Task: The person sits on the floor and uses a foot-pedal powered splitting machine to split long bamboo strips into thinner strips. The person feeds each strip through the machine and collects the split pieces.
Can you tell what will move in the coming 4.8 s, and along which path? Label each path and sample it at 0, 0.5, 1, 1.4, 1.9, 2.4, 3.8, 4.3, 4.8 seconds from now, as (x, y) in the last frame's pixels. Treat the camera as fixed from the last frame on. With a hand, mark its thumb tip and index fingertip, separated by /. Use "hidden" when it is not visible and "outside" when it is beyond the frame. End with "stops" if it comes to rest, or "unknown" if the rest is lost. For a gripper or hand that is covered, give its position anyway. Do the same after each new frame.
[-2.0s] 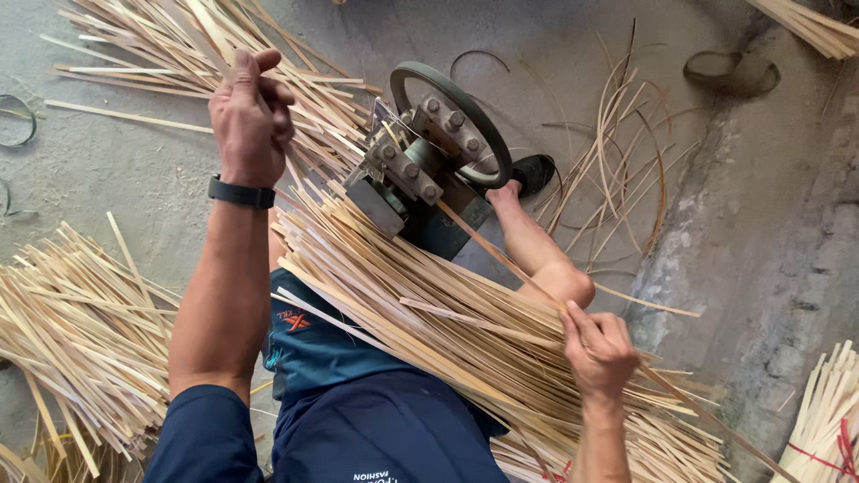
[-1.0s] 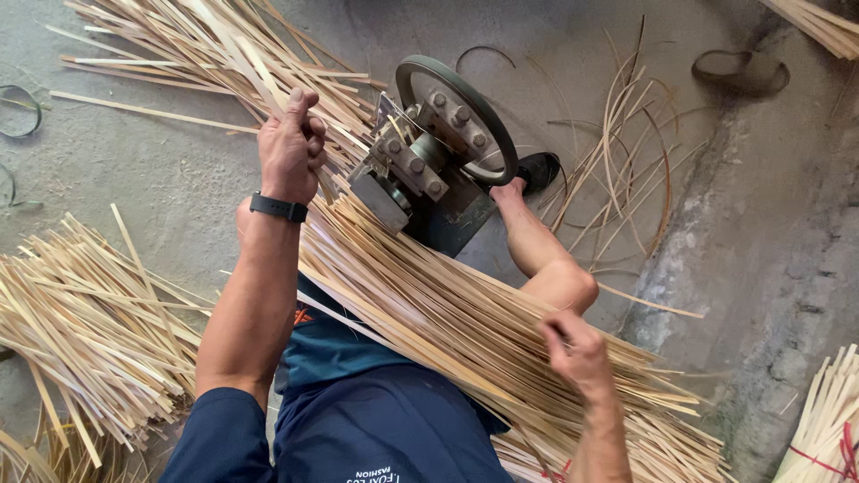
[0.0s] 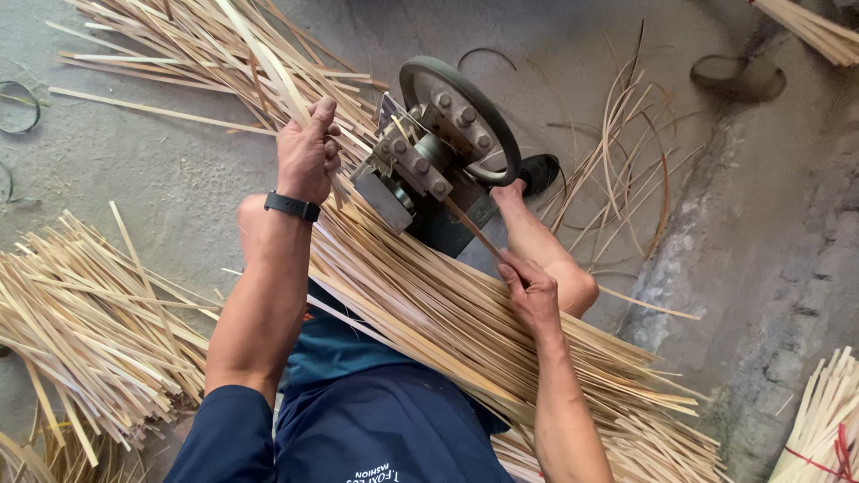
long thin bamboo strip: hidden hidden (635, 348) (524, 275) (456, 202) hidden hidden hidden hidden
long thin bamboo strip: hidden hidden hidden hidden hidden hidden (617, 338) (511, 252) hidden
right hand: (498, 271)/(503, 257) (501, 301)/(501, 293) (598, 319)/(600, 310) (512, 271)/(515, 260) (503, 290)/(509, 283) (547, 317)/(552, 313) (578, 317)/(580, 304) (541, 284)/(543, 272) (528, 305)/(528, 296)

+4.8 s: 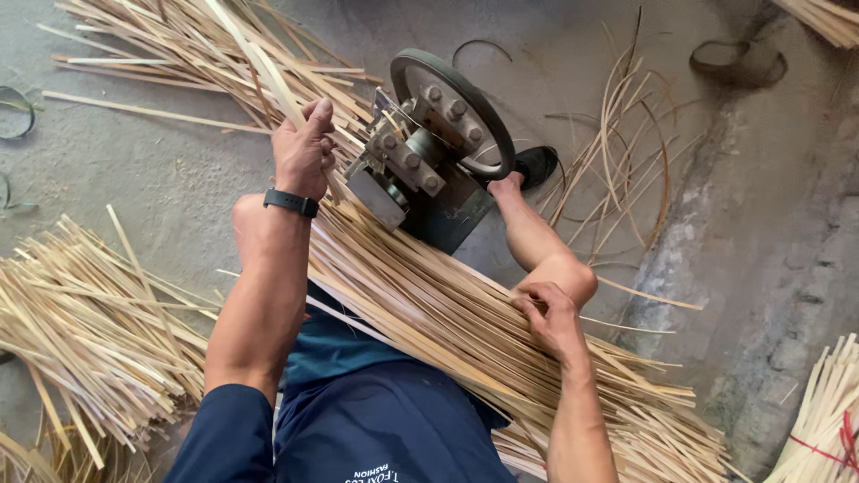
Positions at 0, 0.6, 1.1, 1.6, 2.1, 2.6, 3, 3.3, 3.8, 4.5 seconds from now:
small bunch of pale split bamboo strips: (279, 89) (271, 94) (282, 89) (284, 92) (279, 94) (281, 93) (288, 92) (290, 87) (286, 76) (244, 45)
long thin bamboo strip: (523, 294) (602, 317) (479, 225) hidden hidden hidden hidden hidden hidden hidden
long thin bamboo strip: hidden hidden hidden (574, 304) (632, 334) (619, 338) (614, 344) (520, 272) (389, 91) (317, 33)
left hand: (323, 104)/(325, 105) (318, 105)/(320, 105) (327, 107)/(329, 106) (326, 105)/(328, 105) (323, 105)/(323, 104) (327, 107)/(327, 106) (333, 106)/(331, 104) (339, 103)/(337, 99) (347, 100)/(336, 103) (298, 86)/(311, 82)
right hand: (525, 298)/(525, 289) (549, 287)/(556, 281) (499, 258)/(502, 241) (539, 297)/(537, 286) (601, 319)/(600, 306) (590, 322)/(588, 308) (581, 322)/(577, 309) (535, 295)/(547, 273) (509, 302)/(519, 287) (523, 268)/(536, 249)

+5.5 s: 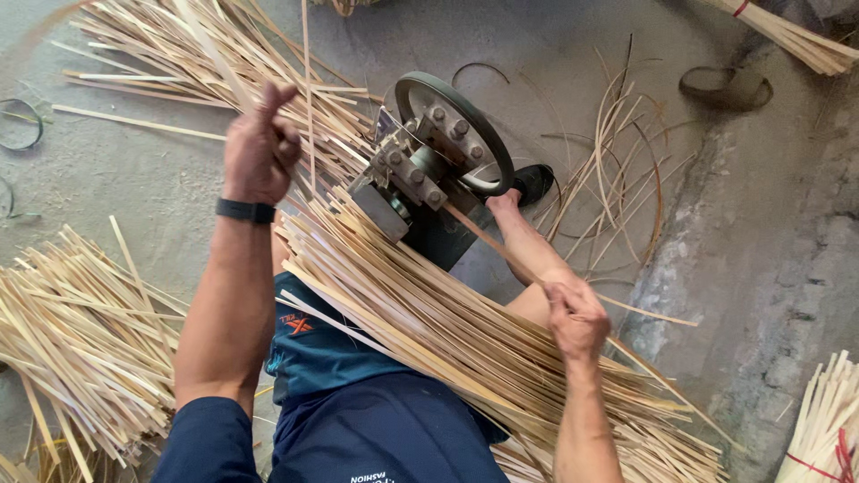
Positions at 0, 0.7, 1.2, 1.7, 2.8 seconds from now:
small bunch of pale split bamboo strips: (231, 78) (315, 93) (286, 94) (250, 93) (282, 96)
long thin bamboo strip: (584, 315) (474, 225) (397, 79) hidden hidden
left hand: (263, 84)/(292, 89) (362, 108)/(356, 104) (321, 103)/(322, 108) (290, 103)/(293, 108) (319, 111)/(318, 111)
right hand: (548, 282)/(555, 276) (512, 289)/(520, 275) (501, 323)/(502, 309) (616, 343)/(617, 334) (502, 318)/(503, 311)

